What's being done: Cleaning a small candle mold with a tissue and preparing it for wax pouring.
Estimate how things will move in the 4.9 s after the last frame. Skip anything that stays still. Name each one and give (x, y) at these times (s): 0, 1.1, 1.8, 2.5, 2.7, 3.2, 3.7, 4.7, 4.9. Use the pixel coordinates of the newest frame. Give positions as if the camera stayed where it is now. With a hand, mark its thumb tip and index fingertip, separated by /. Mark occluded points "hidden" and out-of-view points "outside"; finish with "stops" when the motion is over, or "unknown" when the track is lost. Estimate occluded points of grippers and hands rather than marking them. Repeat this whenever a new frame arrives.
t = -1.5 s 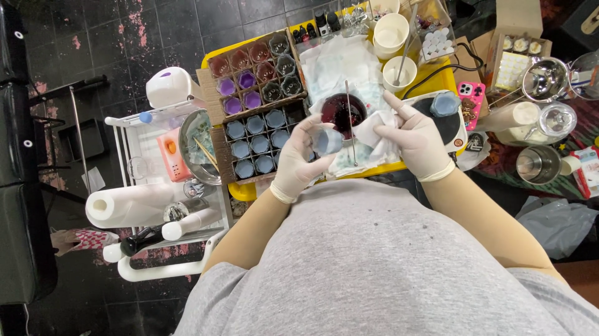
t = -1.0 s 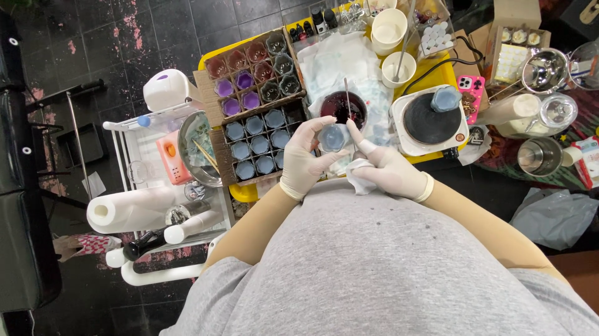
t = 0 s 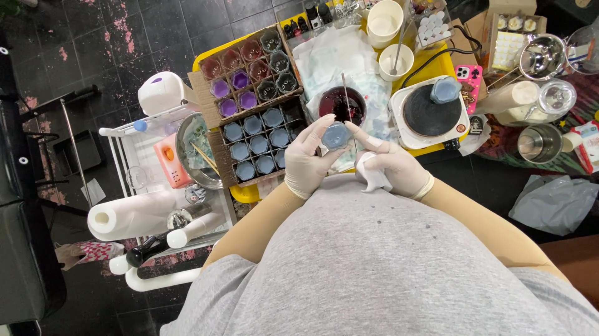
small blue candle mold: (335, 136) (321, 133) (327, 131) (334, 133) (337, 137) (325, 141) (314, 159) (340, 162) (346, 163)
white tissue: (373, 174) (369, 164) (366, 169) (368, 166) (380, 126) (351, 139) (334, 152) (361, 142) (369, 130)
left hand: (347, 147)/(332, 117) (337, 142)/(316, 120) (339, 142)/(326, 114) (345, 144)/(333, 115) (344, 154)/(338, 118) (331, 151)/(326, 124) (329, 167)/(318, 143) (345, 172)/(347, 141) (349, 176)/(350, 129)
right hand: (368, 165)/(346, 126) (372, 155)/(367, 120) (365, 162)/(360, 118) (366, 158)/(352, 119) (382, 120)/(387, 83) (358, 135)/(356, 95) (341, 149)/(336, 105) (360, 142)/(358, 111) (367, 130)/(372, 94)

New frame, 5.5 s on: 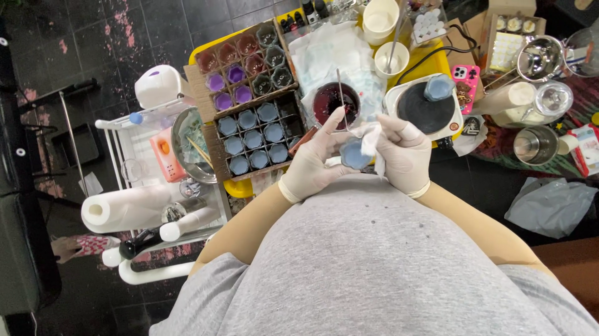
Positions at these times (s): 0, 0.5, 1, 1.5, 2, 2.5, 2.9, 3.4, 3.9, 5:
small blue candle mold: (356, 154) (392, 163) (373, 136) (372, 122) (386, 121) (405, 122) stops
white tissue: (373, 143) (395, 142) (397, 147) (424, 167) (447, 168) (450, 166) (438, 157) (422, 157) (412, 160) (387, 169)
left hand: (355, 173)/(340, 109) (376, 178)/(387, 148) (365, 148)/(364, 117) (358, 128)/(361, 110) (379, 134)/(370, 110) (387, 138)/(364, 84) (280, 138)/(272, 130) (283, 162)/(277, 150) (296, 163)/(289, 159) (284, 160)/(284, 153)
right hand: (377, 137)/(378, 120) (365, 168)/(369, 137) (407, 132)/(391, 132) (423, 163)/(418, 163) (445, 166)/(438, 159) (453, 156)/(439, 148) (438, 139)/(421, 145) (424, 142)/(406, 145) (414, 145)/(403, 157) (387, 149)/(372, 161)

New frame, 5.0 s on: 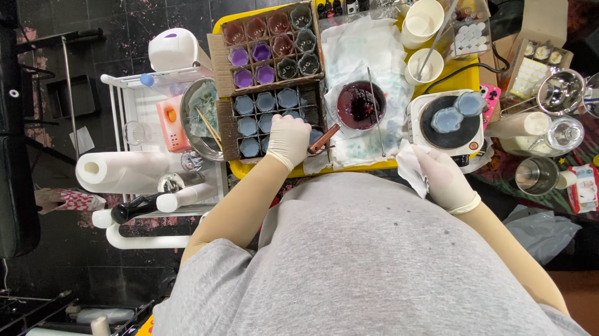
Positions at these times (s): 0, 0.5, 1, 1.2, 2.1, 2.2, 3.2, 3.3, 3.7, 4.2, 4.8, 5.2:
small blue candle mold: (314, 137) (314, 137) (311, 116) (335, 123) (411, 121) (407, 120) (401, 106) (398, 106) (401, 104) (396, 104) (389, 106) (385, 108)
white tissue: (411, 167) (418, 165) (380, 166) (363, 161) (383, 160) (381, 160) (373, 161) (370, 162) (369, 165) (368, 161) (365, 156) (365, 157)
left hand: (302, 142)/(303, 136) (315, 156)/(301, 133) (303, 132)/(295, 106) (319, 139)/(314, 111) (366, 156)/(363, 94) (365, 156)/(366, 98) (362, 135)/(356, 99) (363, 133)/(357, 98) (367, 132)/(356, 98) (368, 129)/(356, 95) (368, 129)/(354, 99) (368, 131)/(357, 103)
right hand: (415, 147)/(396, 157) (416, 155)/(402, 150) (370, 145)/(353, 134) (357, 147)/(341, 110) (373, 152)/(388, 133) (372, 154)/(388, 127) (376, 153)/(369, 119) (369, 156)/(370, 116) (366, 160)/(373, 114) (365, 157)/(373, 114) (362, 158)/(370, 115) (361, 158)/(368, 117)

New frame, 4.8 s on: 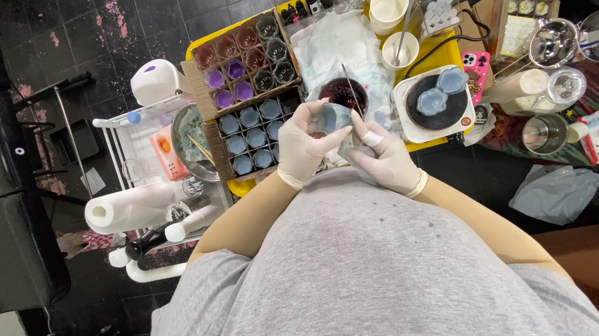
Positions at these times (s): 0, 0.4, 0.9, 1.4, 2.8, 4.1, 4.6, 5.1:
small blue candle mold: (335, 119) (334, 121) (331, 123) (330, 124) (310, 115) (327, 115) (334, 116) (331, 120)
white tissue: (352, 155) (352, 156) (363, 165) (365, 169) hidden (370, 169) (362, 156) (359, 160)
left hand: (347, 130)/(329, 103) (348, 131)/(333, 106) (347, 132)/(333, 108) (348, 133)/(336, 110) (322, 119)/(307, 105) (333, 130)/(324, 100) (340, 131)/(330, 100) (341, 133)/(329, 102)
right hand: (350, 157)/(349, 115) (350, 157)/(347, 116) (352, 153)/(344, 119) (349, 157)/(340, 124) (357, 156)/(356, 120) (363, 153)/(362, 110) (351, 156)/(351, 107) (349, 161)/(347, 112)

